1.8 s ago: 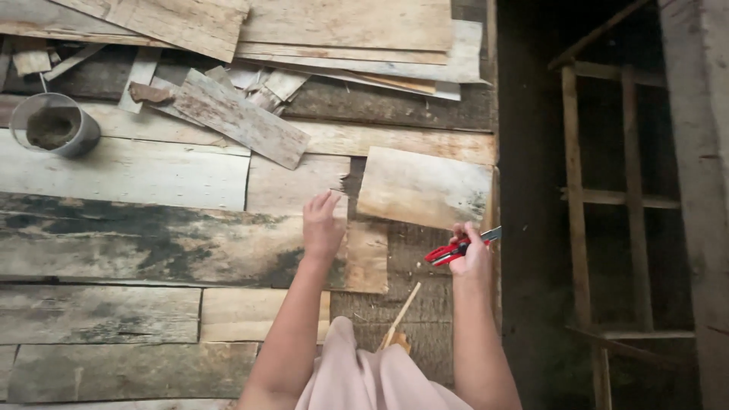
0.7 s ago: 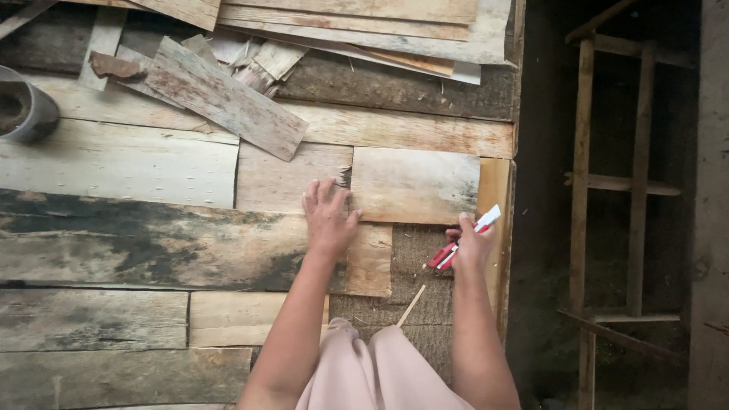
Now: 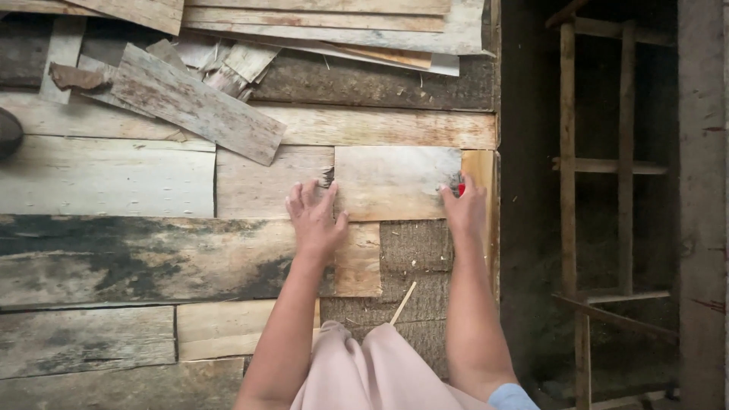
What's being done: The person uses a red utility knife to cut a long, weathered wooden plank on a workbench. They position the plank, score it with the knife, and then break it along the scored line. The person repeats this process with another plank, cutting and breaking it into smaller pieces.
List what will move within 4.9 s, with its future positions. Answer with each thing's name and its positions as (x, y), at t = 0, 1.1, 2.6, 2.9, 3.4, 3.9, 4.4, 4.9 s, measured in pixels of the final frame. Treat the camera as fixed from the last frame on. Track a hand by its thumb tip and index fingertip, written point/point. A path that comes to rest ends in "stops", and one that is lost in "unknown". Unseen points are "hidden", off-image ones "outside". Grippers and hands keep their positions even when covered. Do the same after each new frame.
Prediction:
red utility knife: (460, 189) (388, 241) (401, 204) (431, 192) (440, 192) (458, 197) (468, 192) (493, 183)
left hand: (345, 217)/(336, 187) (344, 217)/(348, 192) (377, 187)/(367, 160) (376, 188)/(366, 160) (375, 189)/(366, 160) (374, 188)/(365, 160) (367, 206)/(397, 177) (405, 200)/(394, 175)
right hand: (437, 190)/(459, 173) (374, 246)/(380, 232) (382, 203)/(395, 174) (425, 189)/(437, 165) (429, 190)/(445, 170) (439, 198)/(455, 184) (459, 197)/(464, 183) (478, 182)/(494, 175)

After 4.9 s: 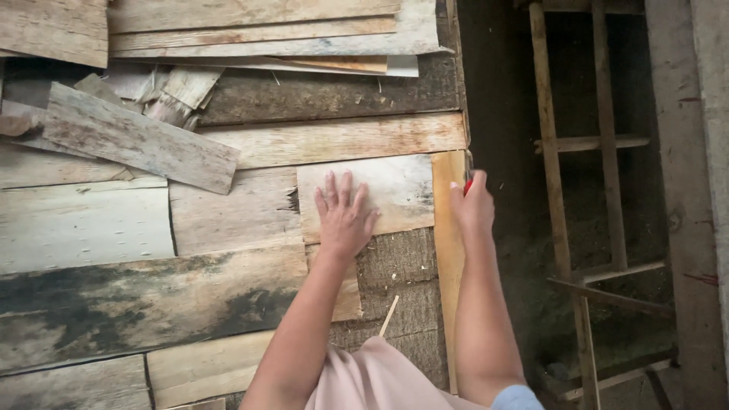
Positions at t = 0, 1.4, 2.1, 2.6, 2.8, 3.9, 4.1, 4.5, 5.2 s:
red utility knife: (468, 187) (457, 145) (468, 184) (454, 235) (453, 240) (465, 236) (465, 233) (479, 231) (434, 200)
narrow yellow wood strip: (449, 256) (460, 245) (455, 248) (455, 248) (455, 248) (451, 252) (449, 253) (454, 253) (468, 254)
left hand: (379, 213)/(366, 188) (429, 208)/(437, 186) (421, 213)/(444, 189) (438, 212)/(445, 187) (439, 213)/(446, 187) (441, 212)/(445, 188) (440, 211)/(444, 186) (439, 212)/(444, 185) (355, 235)/(364, 201)
right hand: (453, 187)/(468, 178) (449, 161)/(454, 152) (453, 184)/(465, 163) (430, 246)/(461, 207) (441, 253)/(459, 212) (464, 242)/(465, 244) (462, 240)/(464, 243) (466, 231)/(472, 236) (424, 208)/(429, 176)

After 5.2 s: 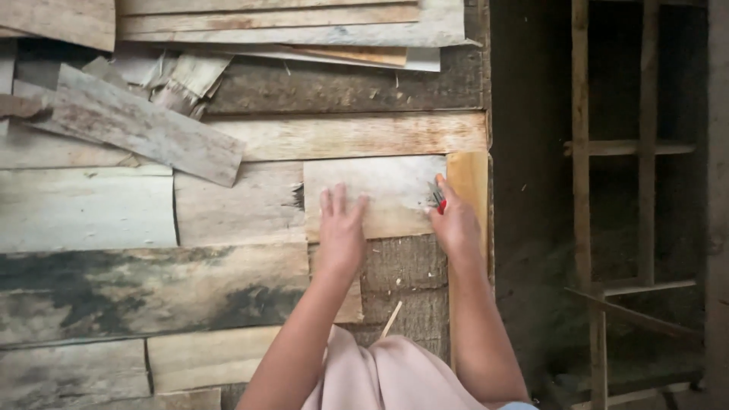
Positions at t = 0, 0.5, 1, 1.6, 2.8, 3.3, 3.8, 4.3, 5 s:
red utility knife: (441, 205) (443, 209) (337, 289) (325, 293) (341, 360) (435, 351) (478, 319) (479, 313) (452, 312)
long dark-stained weathered plank: (91, 295) (91, 295) (91, 295) (11, 292) (148, 206) (510, 227) (593, 286) (593, 279) (593, 287)
thin wooden stick: (391, 320) (391, 320) (391, 320) (391, 320) hidden hidden (382, 325) (406, 369) (409, 375)
bunch of orange wood splinters: hidden hidden (381, 360) (381, 360) (381, 360) (381, 360) (381, 360) (385, 379) hidden
left hand: (355, 236)/(366, 201) (335, 228)/(342, 210) (247, 306)/(243, 296) (250, 318)/(248, 305) (219, 390)/(207, 353) (293, 341)/(293, 312) (379, 352)/(364, 343) (385, 388)/(383, 377) (376, 312)/(373, 275)
right hand: (429, 212)/(437, 178) (433, 215)/(441, 190) (314, 276)/(323, 270) (301, 271)/(313, 268) (309, 347)/(324, 317) (425, 322)/(440, 324) (488, 292)/(496, 298) (488, 289)/(499, 294) (460, 287)/(470, 289)

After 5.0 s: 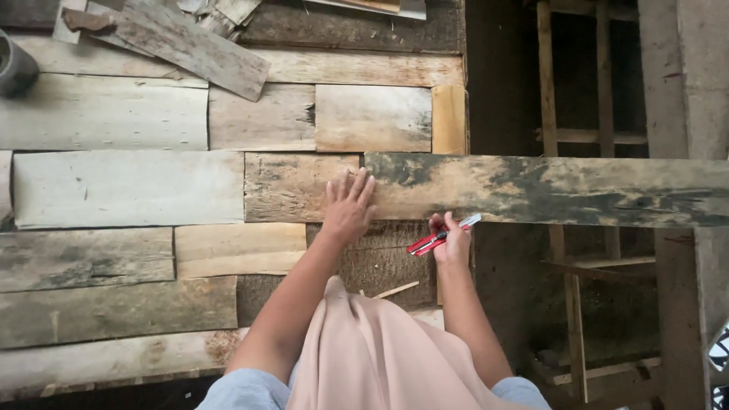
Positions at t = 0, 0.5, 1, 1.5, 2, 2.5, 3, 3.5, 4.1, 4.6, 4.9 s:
red utility knife: (440, 236) (436, 237) (441, 241) (446, 247) (457, 217) (439, 174) (440, 173) (439, 175) (440, 168) (442, 191) (440, 211)
long dark-stained weathered plank: (552, 190) (535, 179) (530, 174) (529, 178) (528, 177) (524, 173) (531, 168) (538, 168) (537, 171) (541, 173) (542, 176)
left hand: (376, 210)/(373, 181) (375, 207)/(376, 181) (375, 208)/(377, 182) (382, 203)/(398, 181) (400, 200)/(407, 182) (410, 213)/(425, 182) (426, 210)/(426, 183) stops
right hand: (446, 212)/(455, 215) (442, 213)/(450, 216) (440, 211)/(446, 221) (439, 212)/(443, 221) (453, 203)/(454, 201) (430, 174)/(438, 175) (433, 176)/(440, 178) (432, 178)/(440, 181) (429, 175)/(440, 178) (438, 198)/(443, 195) (439, 218)/(442, 221)

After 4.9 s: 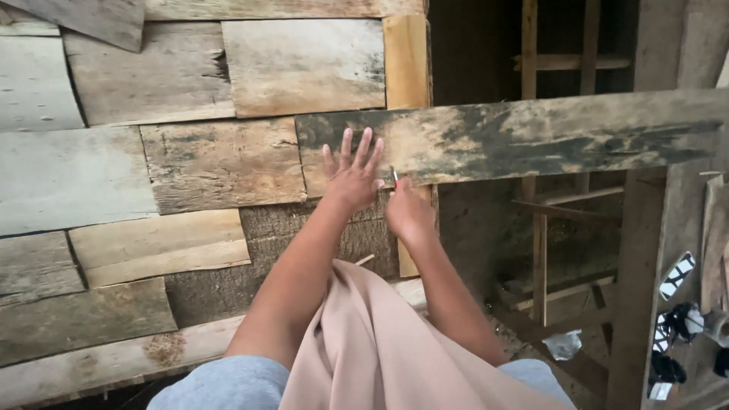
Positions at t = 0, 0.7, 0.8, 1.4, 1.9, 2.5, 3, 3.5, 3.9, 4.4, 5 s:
red utility knife: (396, 182) (411, 177) (406, 167) (407, 181) (408, 193) (405, 212) (406, 220) (404, 194) (401, 174) (396, 161) hidden
right hand: (394, 192)/(400, 193) (403, 179)/(411, 167) (397, 149)/(406, 147) (388, 129)/(395, 134) (376, 144)/(389, 141) (387, 156)/(394, 156) (386, 165)/(400, 154) (396, 204)/(401, 190) (394, 179)/(402, 175) (390, 169)/(397, 170) (396, 187)/(401, 171)

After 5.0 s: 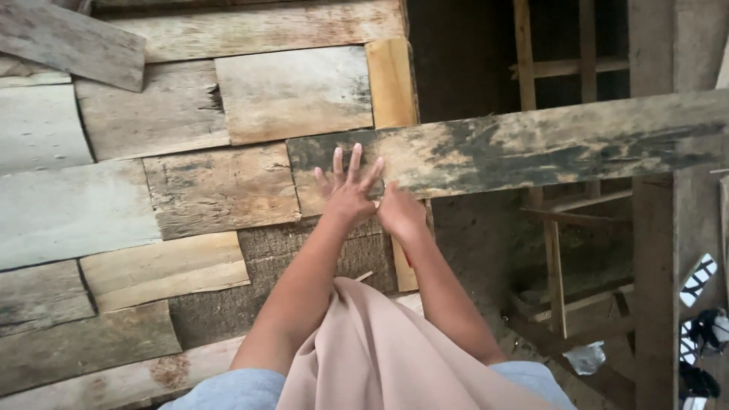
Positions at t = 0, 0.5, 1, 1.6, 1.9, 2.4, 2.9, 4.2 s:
red utility knife: hidden hidden (357, 270) (357, 270) (357, 270) (357, 270) (361, 264) (389, 216)
long dark-stained weathered plank: (513, 150) (511, 151) (508, 152) (531, 156) (551, 169) (505, 152) (512, 151) (529, 148)
left hand: (371, 206)/(382, 163) (377, 203)/(380, 161) (375, 192)/(373, 158) (376, 193)/(376, 160) (376, 194)/(376, 160) (375, 195)/(382, 163) (374, 189)/(381, 159) (376, 196)/(385, 167)
right hand: (385, 202)/(391, 187) (383, 240)/(386, 234) (463, 187)/(461, 194) (466, 190)/(478, 186) (446, 199)/(460, 191) (466, 177)/(466, 188) (356, 267)/(366, 252) (398, 238)/(392, 230)

